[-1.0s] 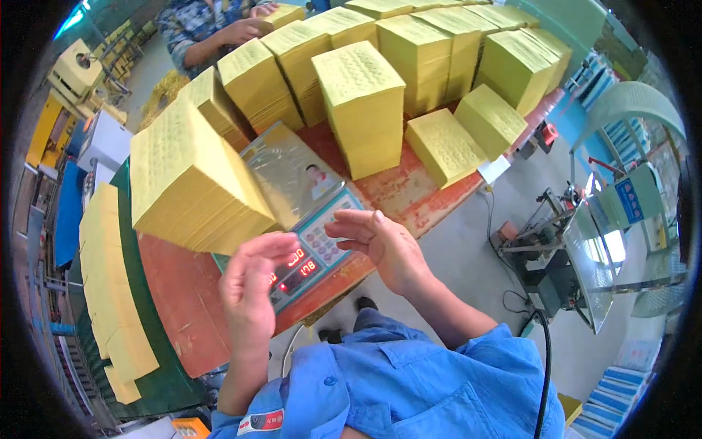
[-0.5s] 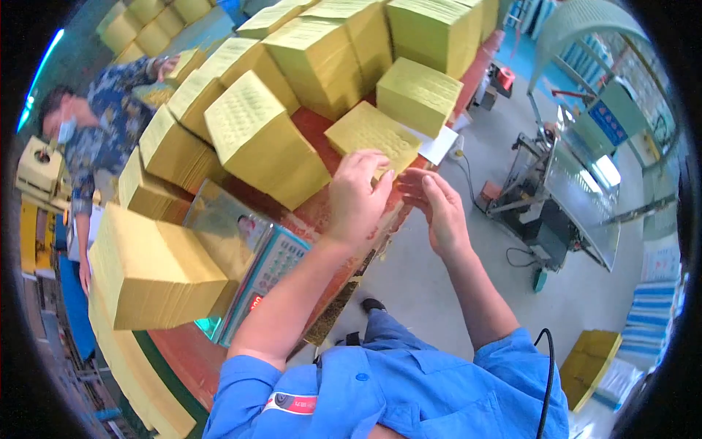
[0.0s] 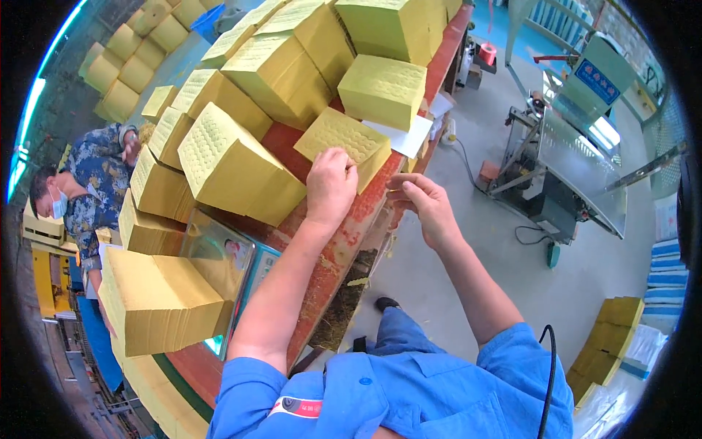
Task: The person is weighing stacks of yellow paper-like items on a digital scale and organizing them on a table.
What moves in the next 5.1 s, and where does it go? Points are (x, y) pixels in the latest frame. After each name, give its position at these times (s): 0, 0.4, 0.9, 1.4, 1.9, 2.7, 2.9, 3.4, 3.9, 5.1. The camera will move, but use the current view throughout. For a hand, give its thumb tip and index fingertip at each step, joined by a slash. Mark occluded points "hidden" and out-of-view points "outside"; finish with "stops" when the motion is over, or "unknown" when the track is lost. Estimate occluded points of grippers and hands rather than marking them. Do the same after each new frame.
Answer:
thin sheaf of embossed yellow paper: (342, 143) (361, 174) (268, 233) (109, 291) (119, 287) (117, 303) hidden hidden hidden hidden
tall stack of yellow paper: (158, 300) (158, 300) (158, 300) (158, 300) (158, 300) (158, 300) (158, 300) (158, 300) (158, 300) (175, 289)
left hand: (352, 169)/(347, 167) (368, 216)/(364, 211) (236, 276)/(246, 278) (100, 305)/(108, 312) (113, 301)/(121, 307) (134, 375)/(151, 382) (155, 392)/(171, 399) (162, 394)/(179, 400) (100, 327)/(119, 308) (139, 295)/(168, 281)
right hand: (405, 183)/(393, 180) (399, 173)/(392, 170) (333, 237)/(322, 227) (112, 282)/(102, 262) (128, 275)/(120, 258) (149, 271)/(147, 270) (180, 283)/(176, 285) (191, 293)/(185, 297) (156, 250)/(158, 244) (265, 282)/(262, 284)

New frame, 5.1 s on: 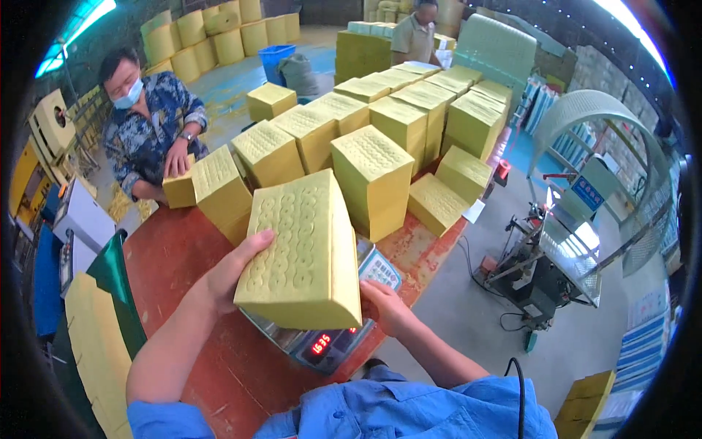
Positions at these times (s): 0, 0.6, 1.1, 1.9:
tall stack of yellow paper: (302, 250) (137, 272) (183, 222) (144, 298)
left hand: (269, 234)/(295, 240) (114, 293)/(119, 281) (169, 210)/(185, 211) (175, 380)/(161, 364)
right hand: (363, 282)/(348, 287) (193, 246)/(194, 257) (223, 218)/(228, 225) (167, 363)/(162, 362)

